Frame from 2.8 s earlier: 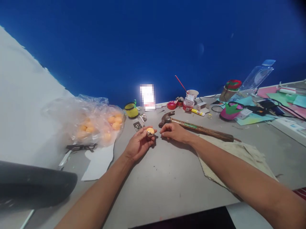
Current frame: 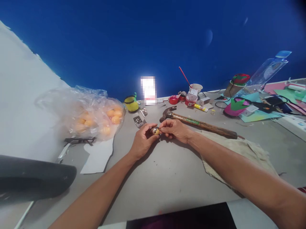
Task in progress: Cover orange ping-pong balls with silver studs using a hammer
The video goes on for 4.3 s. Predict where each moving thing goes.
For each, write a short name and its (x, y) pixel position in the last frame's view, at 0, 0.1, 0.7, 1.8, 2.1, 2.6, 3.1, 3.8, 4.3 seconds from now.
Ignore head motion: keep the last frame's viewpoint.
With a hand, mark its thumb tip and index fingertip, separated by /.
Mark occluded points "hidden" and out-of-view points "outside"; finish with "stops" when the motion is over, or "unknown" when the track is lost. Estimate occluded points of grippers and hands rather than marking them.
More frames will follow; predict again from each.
left hand: (160, 137)/(157, 126) (160, 137)/(157, 126) (161, 136)/(158, 127) (160, 136)/(157, 128) (162, 138)/(158, 128) (164, 140)/(164, 131) (163, 139)/(161, 129) stops
right hand: (158, 131)/(160, 129) (158, 131)/(160, 129) (158, 133)/(160, 131) (157, 132)/(159, 130) (160, 133)/(160, 132) (162, 133)/(161, 135) (160, 131)/(160, 131) stops

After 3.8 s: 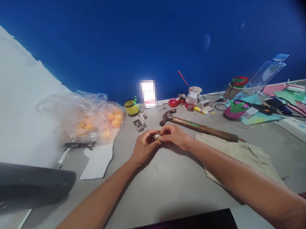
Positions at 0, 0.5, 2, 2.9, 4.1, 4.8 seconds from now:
orange ping-pong ball with silver studs: (157, 137) (158, 136) (157, 135) (154, 133) (150, 133) (150, 133)
claw hammer with wooden handle: (198, 128) (198, 128) (198, 128) (198, 128) (187, 117) (188, 117)
left hand: (163, 142)/(160, 133) (162, 138)/(161, 132) (158, 136)/(159, 129) (160, 138)/(156, 128) (157, 137)/(153, 129) (157, 136)/(154, 126)
right hand: (157, 139)/(162, 136) (157, 135)/(162, 134) (157, 139)/(157, 135) (166, 129)/(162, 125) (169, 119)/(165, 114) (168, 119)/(165, 115)

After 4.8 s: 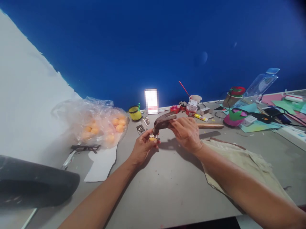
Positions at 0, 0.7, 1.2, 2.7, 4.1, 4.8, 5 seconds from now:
orange ping-pong ball with silver studs: (153, 138) (153, 137) (153, 136) (152, 139) (160, 139) stops
claw hammer with wooden handle: (188, 124) (190, 124) (190, 123) (199, 134) stops
right hand: (170, 125)/(167, 121) (171, 124)/(169, 122) (172, 123)/(171, 118) (176, 128)/(174, 123) (160, 143)/(155, 136) (162, 142)/(156, 136) (161, 142)/(158, 133)

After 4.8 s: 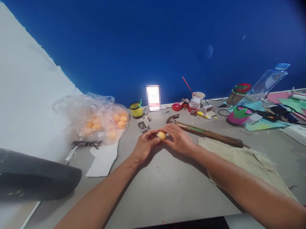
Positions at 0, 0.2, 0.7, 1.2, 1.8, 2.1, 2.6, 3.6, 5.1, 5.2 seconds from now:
claw hammer with wooden handle: (204, 132) (204, 132) (204, 132) (204, 132) (204, 132) (204, 132) (204, 132) (203, 132) (193, 126) (194, 124)
left hand: (163, 138)/(162, 132) (164, 140)/(161, 131) (164, 138)/(160, 132) (161, 137)/(161, 131) (160, 134)/(161, 132) (160, 133)/(160, 130) (163, 138)/(160, 132) (161, 135)/(158, 129) stops
right hand: (163, 138)/(158, 132) (163, 139)/(160, 129) (162, 140)/(158, 132) (161, 140)/(158, 134) (162, 140)/(158, 139) (160, 141)/(159, 135) (161, 139)/(160, 133) (175, 127)/(178, 123) (171, 123)/(169, 117) (171, 123)/(168, 117)

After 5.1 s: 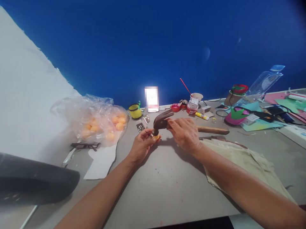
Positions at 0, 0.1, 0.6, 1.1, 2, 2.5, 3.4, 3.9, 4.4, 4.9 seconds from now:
orange ping-pong ball with silver studs: (155, 137) (155, 137) (154, 135) (156, 137) (154, 134) (155, 136) (150, 136) (146, 143) (155, 141) (154, 140)
claw hammer with wooden handle: (190, 127) (191, 125) (192, 123) (192, 126) (192, 123) (191, 128) (202, 133) (200, 133) stops
left hand: (159, 138)/(154, 131) (158, 138)/(154, 131) (159, 139)/(155, 130) (159, 139)/(156, 131) (159, 136)/(155, 129) (159, 137)/(155, 130) (149, 134)/(151, 131) (152, 133)/(152, 136) (156, 145)/(163, 138) (155, 144)/(157, 135)
right hand: (169, 124)/(167, 118) (169, 124)/(166, 119) (171, 121)/(170, 115) (169, 124)/(167, 118) (170, 122)/(170, 115) (169, 124)/(168, 118) (176, 126)/(174, 122) (175, 128)/(173, 127) (174, 129)/(173, 125) (172, 125)/(170, 122)

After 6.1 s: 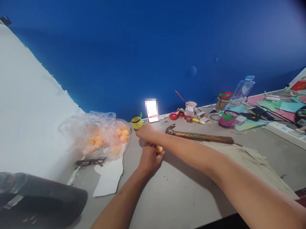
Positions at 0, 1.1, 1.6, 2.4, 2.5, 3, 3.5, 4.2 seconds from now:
orange ping-pong ball with silver studs: (159, 149) (155, 145) (154, 146) (153, 146) (152, 146) (152, 143) (156, 141) (156, 142)
left hand: (162, 152)/(162, 145) (159, 147)/(161, 142) (160, 143)/(160, 147) (158, 141)/(156, 145) (158, 140)/(157, 145) (153, 141)/(155, 139) (155, 139)/(157, 137) (154, 139)/(158, 138)
right hand: (143, 136)/(141, 137) (159, 141)/(161, 137) (159, 144)/(159, 141) (155, 145)/(154, 143) (155, 144)/(154, 143) (159, 140)/(158, 140) (160, 139)/(160, 137) (162, 138)/(161, 135)

